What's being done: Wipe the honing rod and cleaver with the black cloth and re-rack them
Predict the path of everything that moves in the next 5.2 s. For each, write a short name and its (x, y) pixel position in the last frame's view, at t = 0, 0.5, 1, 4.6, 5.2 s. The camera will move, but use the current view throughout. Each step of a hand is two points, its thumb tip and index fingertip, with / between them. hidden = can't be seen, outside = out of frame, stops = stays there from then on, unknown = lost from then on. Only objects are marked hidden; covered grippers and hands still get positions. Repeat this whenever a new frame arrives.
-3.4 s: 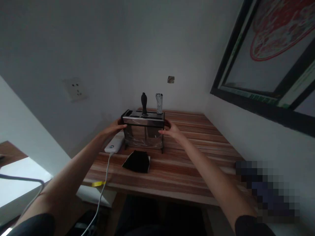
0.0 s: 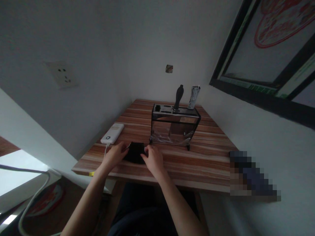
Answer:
black cloth with white underside: (135, 153) (151, 155) (177, 160) stops
honing rod with black handle: (175, 115) (175, 115) (175, 115) (183, 60) (198, 71)
left hand: (128, 148)/(126, 149) (142, 151)/(142, 149) (165, 156)/(167, 154) (188, 16)/(186, 25) (173, 89)/(162, 96)
right hand: (142, 154)/(144, 152) (161, 153)/(163, 152) (187, 158)/(188, 159) (187, 159)/(187, 157) (187, 159)/(187, 153)

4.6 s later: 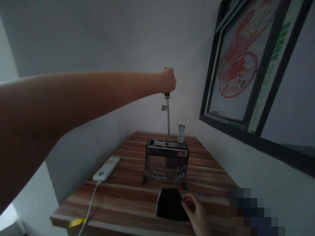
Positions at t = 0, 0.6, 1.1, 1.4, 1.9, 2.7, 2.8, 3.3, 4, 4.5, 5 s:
black cloth with white underside: (171, 204) (171, 204) (176, 204) (172, 203) (168, 194) (164, 193) (164, 195) (163, 194) (166, 197) (174, 190) (189, 167)
honing rod with black handle: (168, 109) (179, 116) (167, 172) (166, 187) (167, 191) (166, 185) (168, 185) (171, 185) (174, 190) (177, 190) (178, 192)
left hand: (167, 89)/(167, 93) (161, 129)/(153, 134) (167, 207)/(165, 216) (167, 226)/(168, 232) (166, 225)/(162, 235) (163, 213)/(158, 223) (164, 212)/(159, 222) (166, 213)/(157, 229) (171, 220)/(163, 231) stops
right hand: (182, 201)/(182, 199) (182, 202)/(183, 193) (176, 199)/(182, 200) (174, 202)/(178, 200) (176, 193)/(176, 190) (174, 199)/(170, 194) (171, 204)/(170, 195) (164, 204)/(166, 191) (163, 202)/(163, 195) (173, 192)/(173, 187) (188, 166)/(187, 164)

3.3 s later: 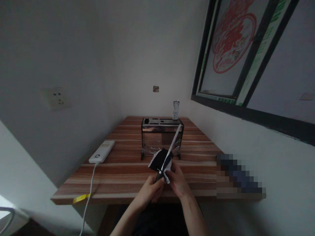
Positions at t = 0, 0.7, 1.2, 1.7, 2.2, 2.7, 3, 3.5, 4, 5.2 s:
black cloth with white underside: (161, 163) (164, 165) (172, 158) (185, 137) (183, 128) (170, 148) (165, 161) (168, 161) (174, 148) (181, 134)
honing rod with black handle: (167, 157) (170, 161) (173, 160) (174, 161) (172, 157) (169, 156) (168, 156) (171, 158) stops
left hand: (166, 176)/(159, 190) (170, 181)/(164, 190) (170, 182)/(165, 191) (169, 182)/(164, 191) (170, 179)/(167, 187) (169, 176)/(167, 181) (169, 176)/(164, 182) (169, 178)/(167, 182) (168, 179)/(168, 180) (169, 179)/(169, 183)
right hand: (164, 170)/(164, 160) (163, 169)/(162, 164) (171, 160)/(170, 156) (184, 137)/(183, 135) (183, 128)/(182, 127) (168, 150)/(167, 149) (162, 164)/(163, 161) (164, 164)/(164, 160) (171, 149)/(171, 147) (180, 134)/(177, 136)

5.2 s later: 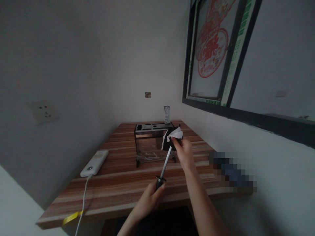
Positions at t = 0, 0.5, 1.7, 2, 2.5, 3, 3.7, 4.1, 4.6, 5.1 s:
black cloth with white underside: (172, 138) (158, 162) (163, 158) (170, 145) (178, 130) (175, 134) (159, 165) (161, 166) (162, 160) (172, 143)
honing rod with black handle: (166, 163) (160, 160) (163, 161) (166, 162) (168, 162) (167, 163) (161, 162) (163, 162) (164, 160) (166, 163)
left hand: (165, 184)/(165, 188) (163, 181)/(161, 188) (164, 182)/(163, 187) (165, 184)/(165, 185) (166, 184)/(166, 187) (166, 186)/(166, 188) (163, 182)/(160, 192) (164, 182)/(161, 190) (165, 181)/(163, 187) (166, 184)/(163, 190)
right hand: (171, 138)/(170, 139) (155, 165)/(156, 160) (160, 160)/(160, 156) (167, 147)/(167, 144) (177, 131)/(176, 130) (173, 135)/(172, 136) (156, 170)/(157, 163) (157, 170)/(158, 166) (160, 163)/(160, 159) (170, 146)/(170, 143)

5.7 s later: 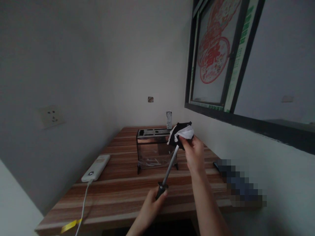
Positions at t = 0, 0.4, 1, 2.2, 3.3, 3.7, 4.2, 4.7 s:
black cloth with white underside: (181, 134) (172, 141) (160, 171) (169, 143) (167, 147) (157, 172) (161, 174) (167, 162)
honing rod with black handle: (169, 169) (166, 169) (162, 168) (163, 167) (163, 168) (158, 169) (163, 169) (166, 168)
left hand: (166, 192)/(165, 192) (166, 190)/(162, 195) (164, 192)/(163, 196) (167, 189)/(164, 195) (166, 189)/(164, 195) (164, 190)/(161, 196) (163, 194)/(162, 199) (165, 191)/(166, 195)
right hand: (179, 137)/(178, 135) (171, 144)/(170, 143) (157, 176)/(158, 170) (166, 146)/(166, 143) (165, 148)/(164, 147) (155, 176)/(155, 171) (158, 178)/(159, 174) (164, 165)/(164, 162)

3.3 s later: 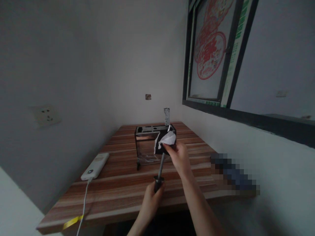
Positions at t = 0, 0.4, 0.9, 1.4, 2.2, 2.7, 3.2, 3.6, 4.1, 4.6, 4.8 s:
black cloth with white underside: (165, 142) (156, 167) (160, 168) (166, 156) (181, 130) (170, 150) (162, 167) (162, 166) (167, 156) (176, 135) (178, 128)
honing rod with black handle: (162, 163) (157, 164) (162, 164) (165, 163) stops
right hand: (163, 143)/(162, 142) (154, 171)/(154, 166) (157, 173)/(158, 169) (163, 160)/(163, 156) (181, 131)/(179, 129) (169, 150)/(168, 149) (158, 172)/(159, 167) (159, 171)/(160, 166) (163, 160)/(164, 157) (173, 138)/(173, 136) (176, 131)/(175, 129)

